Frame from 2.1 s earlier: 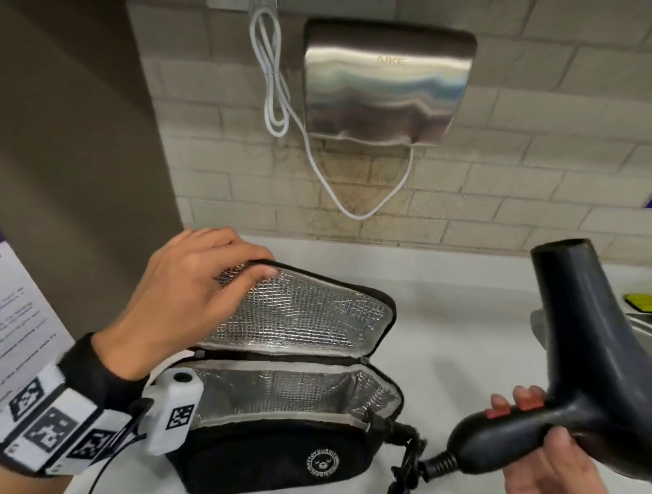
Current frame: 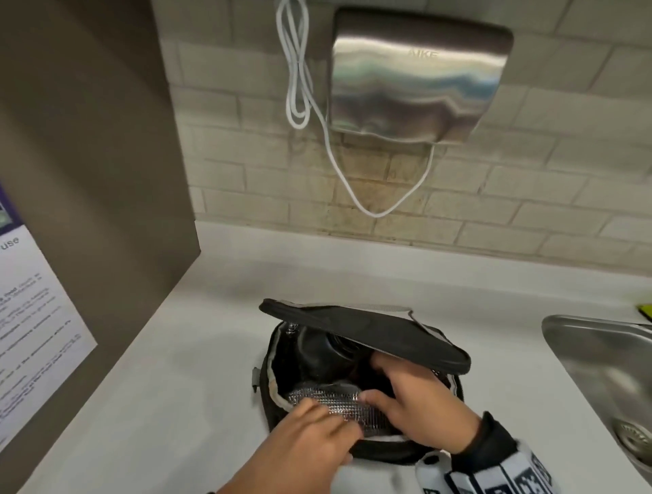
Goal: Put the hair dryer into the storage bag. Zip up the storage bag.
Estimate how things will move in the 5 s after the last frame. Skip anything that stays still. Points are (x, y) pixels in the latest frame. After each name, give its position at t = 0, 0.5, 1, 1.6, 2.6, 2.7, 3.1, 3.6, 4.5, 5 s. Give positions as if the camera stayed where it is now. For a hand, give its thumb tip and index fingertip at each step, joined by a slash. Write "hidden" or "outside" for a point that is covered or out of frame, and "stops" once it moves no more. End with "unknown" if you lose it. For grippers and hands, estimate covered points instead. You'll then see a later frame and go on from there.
black insulated storage bag: (362, 379) (363, 385) (364, 392) (385, 400) (351, 377) (351, 375) (354, 383) (365, 385) (358, 386) (359, 391)

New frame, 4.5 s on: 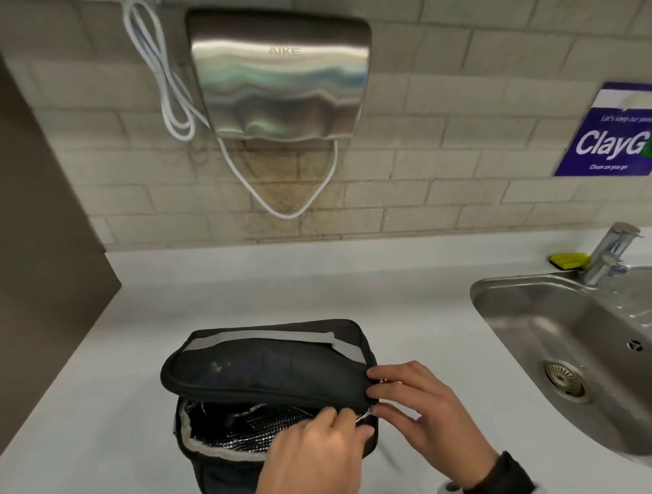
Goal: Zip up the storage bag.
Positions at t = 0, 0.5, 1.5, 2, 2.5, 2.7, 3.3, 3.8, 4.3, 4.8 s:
black insulated storage bag: (273, 397) (273, 402) (288, 406) (287, 403) (286, 403) (287, 403) (293, 405) (296, 407) (296, 410) (293, 411)
left hand: (372, 444)/(348, 465) (374, 433)/(355, 460) (184, 462)/(182, 471) (194, 466)/(192, 486) (179, 466)/(183, 473) (168, 444)/(174, 449) (178, 432)/(178, 439) (180, 417)/(178, 427) (185, 430)/(183, 443) (183, 432)/(182, 439)
right hand: (373, 406)/(368, 395) (372, 414)/(371, 397) (390, 408)/(392, 402) (217, 462)/(220, 436) (223, 440)/(226, 434) (223, 447)/(229, 448) (205, 433)/(199, 434) (218, 439)/(221, 463) (208, 423)/(209, 421) (190, 428)/(210, 435)

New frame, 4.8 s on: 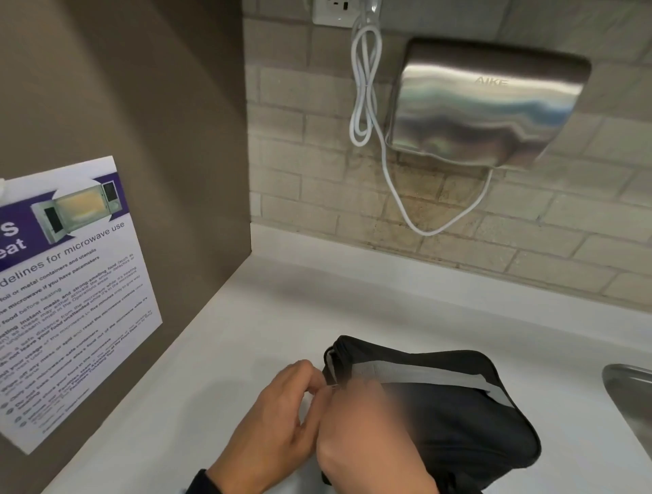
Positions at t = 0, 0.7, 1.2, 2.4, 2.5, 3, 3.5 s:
black insulated storage bag: (430, 420) (429, 417) (430, 418) (405, 419) (395, 413) (318, 349) (296, 295)
left hand: (329, 395)/(324, 400) (325, 369)/(327, 371) (324, 371)/(327, 374) (334, 451)/(338, 400) (324, 434)/(327, 406) (256, 314)/(256, 337) (252, 262)/(252, 272)
right hand: (342, 395)/(340, 407) (347, 406)/(344, 437) (351, 404)/(344, 425) (462, 488)/(465, 446) (456, 468)/(458, 432) (360, 388)/(369, 357) (319, 326)/(339, 295)

